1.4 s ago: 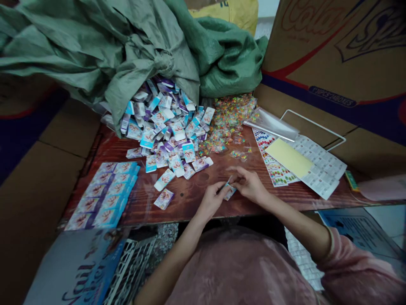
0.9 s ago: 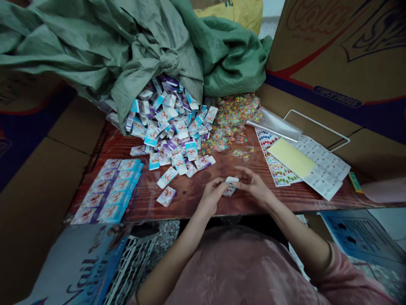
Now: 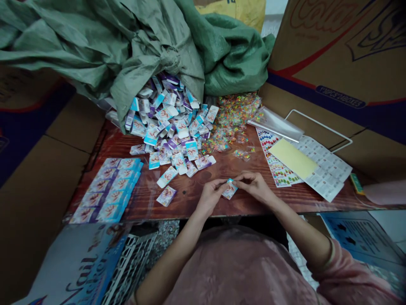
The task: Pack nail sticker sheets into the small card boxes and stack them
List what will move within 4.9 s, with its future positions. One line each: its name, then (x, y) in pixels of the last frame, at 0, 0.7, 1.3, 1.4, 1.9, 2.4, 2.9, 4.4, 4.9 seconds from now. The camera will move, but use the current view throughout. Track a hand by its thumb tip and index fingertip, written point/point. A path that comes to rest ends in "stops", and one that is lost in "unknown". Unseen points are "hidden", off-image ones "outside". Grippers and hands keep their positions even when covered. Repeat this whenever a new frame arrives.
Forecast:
small blue and white card box: (230, 189) (225, 187) (212, 191) (201, 191) (198, 191) stops
small blue and white card box: (192, 150) (192, 150) (192, 150) (192, 150) (201, 173) (224, 181) (228, 184) (232, 173) (239, 169)
colourful nail sticker strip: (270, 158) (270, 158) (270, 158) (270, 158) (270, 158) (268, 151) (259, 166) (253, 163) (266, 186)
left hand: (232, 184)/(231, 181) (227, 182)/(226, 177) (212, 184)/(211, 182) (201, 185)/(201, 182) (208, 179)/(200, 166) (234, 182)/(232, 185) (242, 185)/(237, 186) (248, 175)/(242, 173) (260, 176)/(253, 170)
right hand: (234, 183)/(233, 184) (231, 182)/(230, 180) (219, 168)/(218, 171) (206, 155)/(207, 153) (207, 168)/(205, 166) (272, 170)/(269, 163) (263, 182)/(260, 176) (260, 176)/(257, 171) (261, 183)/(263, 162)

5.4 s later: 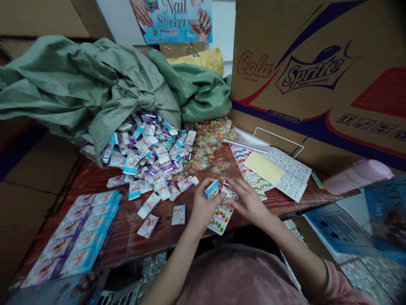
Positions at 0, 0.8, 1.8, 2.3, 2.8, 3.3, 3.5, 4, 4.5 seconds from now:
small blue and white card box: (212, 190) (206, 199) (213, 205) (218, 209) (212, 208) (209, 207) (210, 209) (211, 208) (215, 208)
colourful nail sticker strip: (223, 208) (224, 204) (218, 200) (225, 206) (217, 201) (214, 197) (214, 200) hidden hidden
small clear packet of colourful beads: hidden hidden hidden (221, 177) (221, 177) (219, 180) (216, 195) hidden hidden
left hand: (227, 194)/(219, 190) (224, 201)/(215, 198) (212, 208)/(211, 202) (216, 214)/(214, 204) (218, 209)/(214, 206) (214, 202)/(211, 202) (215, 204)/(213, 203) (216, 205)/(212, 202) (219, 207)/(214, 204)
right hand: (228, 196)/(224, 181) (226, 202)/(220, 195) (222, 200)/(218, 199) (224, 204)/(225, 209) (216, 190)/(217, 189) (219, 182)/(218, 179) (215, 196)/(215, 197) (216, 202)/(211, 198) (215, 201)/(208, 196)

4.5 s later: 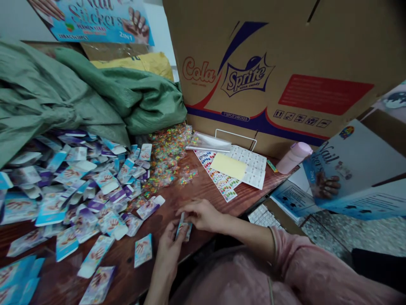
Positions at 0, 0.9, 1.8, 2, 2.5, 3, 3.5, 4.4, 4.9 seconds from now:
small blue and white card box: (184, 228) (175, 235) (177, 240) (163, 255) outside outside outside outside outside
left hand: (188, 225)/(185, 222) (174, 225)/(178, 227) (178, 227)/(182, 228) (165, 235)/(170, 236) outside outside outside outside outside
right hand: (184, 219)/(174, 217) (177, 225)/(177, 221) (183, 227)/(182, 228) (178, 241)/(168, 240) outside/(92, 283) (109, 272)/(102, 274) (104, 287)/(94, 288) (46, 303)/outside outside

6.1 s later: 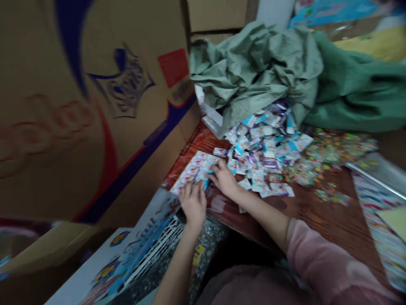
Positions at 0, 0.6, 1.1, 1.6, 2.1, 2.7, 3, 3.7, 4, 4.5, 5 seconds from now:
small blue and white card box: (260, 226) (260, 226) (318, 223) (326, 234) (239, 204) (212, 191) (212, 191) (200, 186) (199, 186) hidden hidden
small blue and white card box: (232, 165) (232, 165) (232, 165) (232, 165) (232, 165) (232, 165) (232, 165) (232, 165) (229, 167) (230, 182) (282, 210)
colourful nail sticker strip: (379, 233) (379, 233) (379, 233) (379, 233) (379, 233) (379, 233) (379, 233) (379, 233) (379, 233) (379, 233) (379, 218)
left hand: (199, 187)/(200, 182) (212, 190)/(208, 183) (279, 217)/(277, 207) (293, 229)/(286, 197) (224, 206)/(220, 193) (201, 192)/(199, 187) (197, 194)/(198, 191) (198, 194)/(198, 192) (202, 193)/(202, 192) (239, 198)/(227, 176) (307, 213)/(296, 202)
right hand: (207, 175)/(207, 172) (317, 199)/(312, 199) (356, 216)/(348, 214) (299, 232)/(287, 220) (236, 204)/(232, 198) (216, 193)/(214, 189) (217, 193)/(215, 190) (201, 185)/(203, 178) (226, 176)/(225, 172) (246, 180)/(241, 178) (381, 240)/(392, 239)

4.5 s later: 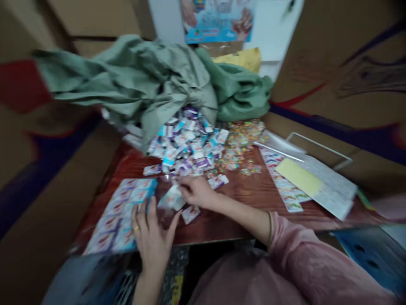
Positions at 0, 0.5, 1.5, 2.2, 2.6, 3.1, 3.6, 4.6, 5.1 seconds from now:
small blue and white card box: (170, 199) (222, 202) (255, 189) (268, 193) (267, 195) (268, 196) (267, 196) (263, 197) (259, 198)
colourful nail sticker strip: (279, 182) (280, 175) (283, 174) (301, 218) (303, 211) (304, 212) (301, 207) (293, 213) (291, 209)
left hand: (178, 214)/(156, 198) (234, 198)/(229, 190) (280, 191)/(268, 189) (298, 199)/(287, 188) (295, 203)/(285, 197) (297, 205)/(285, 199) (294, 207)/(281, 201) (289, 208)/(277, 200) (287, 205)/(275, 201)
right hand: (182, 191)/(178, 191) (284, 189)/(289, 185) (290, 209)/(280, 202) (304, 202)/(296, 199) (314, 197)/(307, 195) (314, 199)/(308, 191) (308, 198)/(305, 193) (292, 204)/(281, 197) (284, 215)/(278, 198)

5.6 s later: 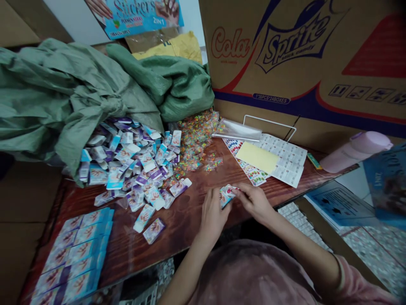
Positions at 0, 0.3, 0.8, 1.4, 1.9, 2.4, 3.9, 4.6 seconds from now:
small blue and white card box: (225, 197) (224, 202) (207, 202) (210, 204) (213, 204) (212, 205) (220, 208) (129, 254)
colourful nail sticker strip: (231, 191) (222, 192) (210, 194) hidden hidden hidden hidden hidden
small clear packet of colourful beads: (218, 161) (218, 161) (218, 163) (210, 195) hidden hidden hidden hidden
left hand: (227, 200)/(225, 193) (224, 208)/(225, 198) (215, 203)/(210, 198) (220, 205)/(215, 198) (219, 202)/(219, 193) (219, 201)/(219, 193) (220, 204)/(221, 200) (120, 252)/(121, 251)
right hand: (234, 190)/(230, 192) (227, 200)/(226, 199) (221, 162)/(216, 160) (217, 199)/(209, 199) (220, 196)/(208, 189) (220, 201)/(210, 187) (221, 199)/(221, 197) (135, 262)/(123, 243)

